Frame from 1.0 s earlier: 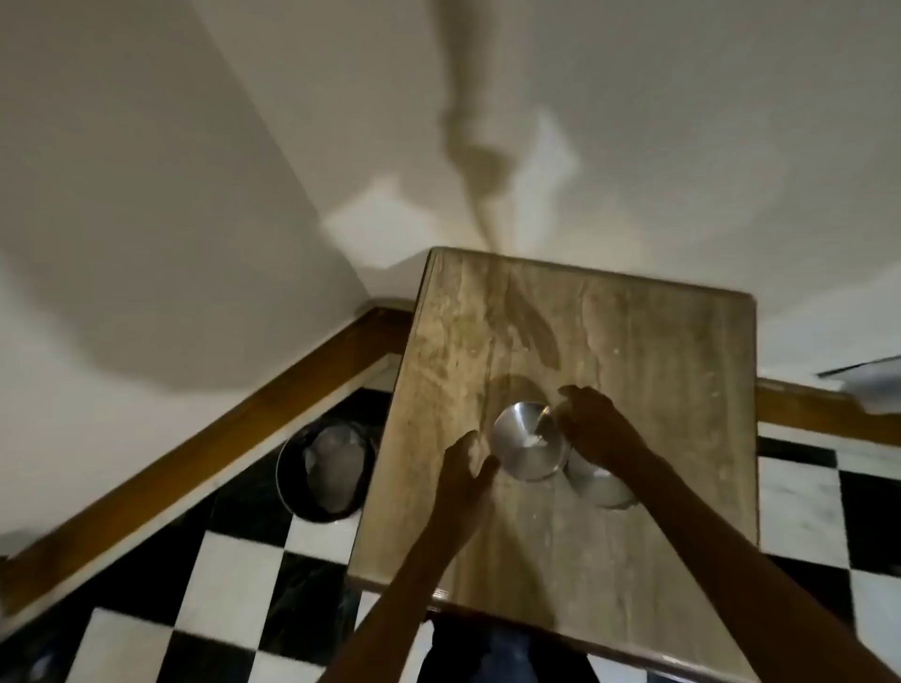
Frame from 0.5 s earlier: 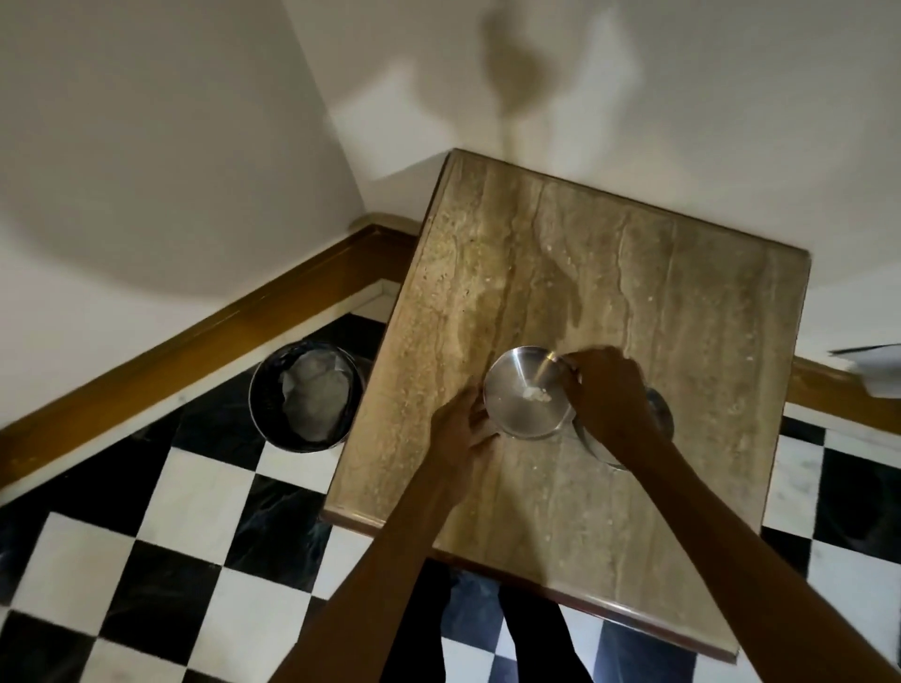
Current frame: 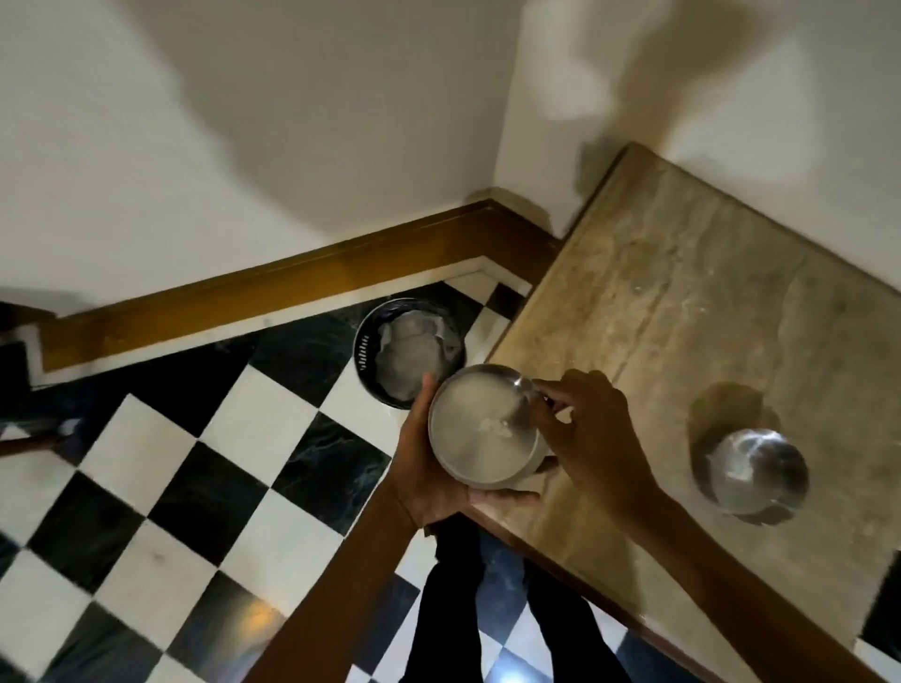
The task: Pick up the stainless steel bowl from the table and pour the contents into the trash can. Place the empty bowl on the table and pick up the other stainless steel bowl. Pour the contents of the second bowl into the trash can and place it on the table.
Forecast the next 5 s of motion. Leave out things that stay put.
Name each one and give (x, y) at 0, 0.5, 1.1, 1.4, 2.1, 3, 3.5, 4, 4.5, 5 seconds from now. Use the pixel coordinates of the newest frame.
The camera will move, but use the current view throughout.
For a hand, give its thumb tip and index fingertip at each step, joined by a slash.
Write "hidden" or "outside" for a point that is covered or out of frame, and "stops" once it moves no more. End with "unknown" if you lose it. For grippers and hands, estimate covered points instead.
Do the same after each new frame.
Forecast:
stainless steel bowl: (487, 427) (402, 370) (395, 342) (395, 342) (399, 351) (684, 353) (744, 308) stops
stainless steel bowl: (756, 473) (756, 473) (756, 473) (756, 473) (756, 473) (756, 473) (756, 473) (714, 486) (570, 423) (412, 353)
left hand: (443, 379)/(521, 401) (416, 332)/(418, 345) (421, 369)/(387, 305) (425, 364)/(389, 302) (425, 376)/(388, 319) (658, 329)/(661, 327) (732, 314)/(737, 304) (688, 464)/(699, 470) (526, 383)/(593, 408) (399, 320)/(412, 336)
right hand: (528, 396)/(519, 392) (435, 348)/(434, 333) (379, 388)/(391, 332) (384, 384)/(396, 326) (385, 381)/(393, 338) (715, 378)/(709, 378) (822, 373)/(817, 360) (783, 483)/(773, 476) (621, 422)/(619, 417) (436, 347)/(427, 321)

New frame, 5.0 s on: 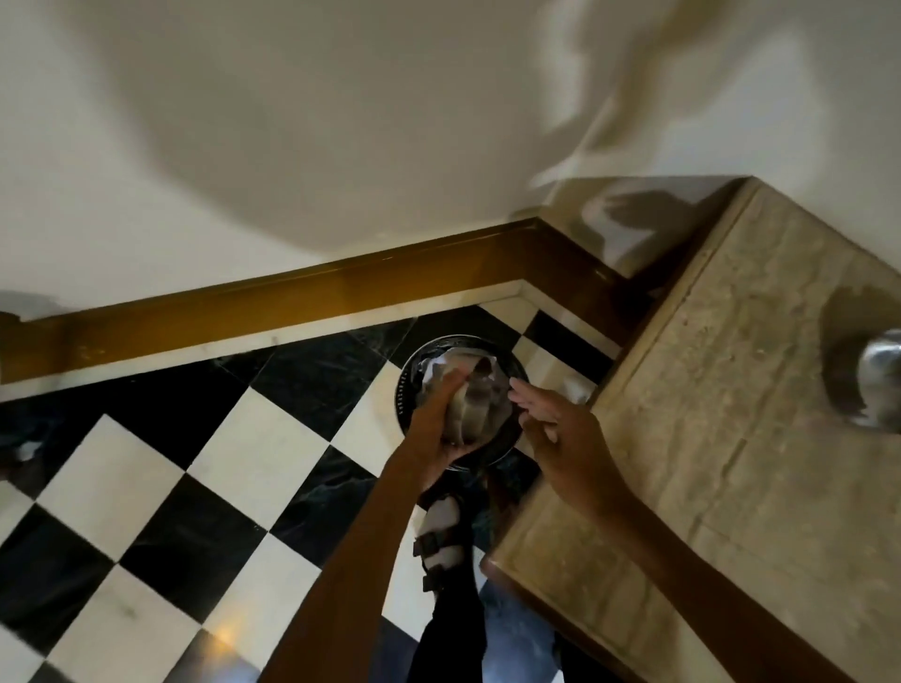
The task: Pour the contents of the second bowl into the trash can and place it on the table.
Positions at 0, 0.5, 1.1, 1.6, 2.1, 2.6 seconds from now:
stainless steel bowl: (470, 404) (468, 398) (469, 402) (478, 398) (551, 455) (810, 534)
left hand: (469, 370)/(473, 385) (496, 445)/(456, 352) (498, 450)/(450, 356) (507, 439)/(457, 355) (531, 399)/(561, 418) (839, 547)/(849, 549)
right hand: (525, 415)/(512, 380) (443, 467)/(468, 379) (447, 479)/(463, 389) (455, 469)/(470, 391) (626, 480)/(614, 435) (895, 597)/(889, 551)

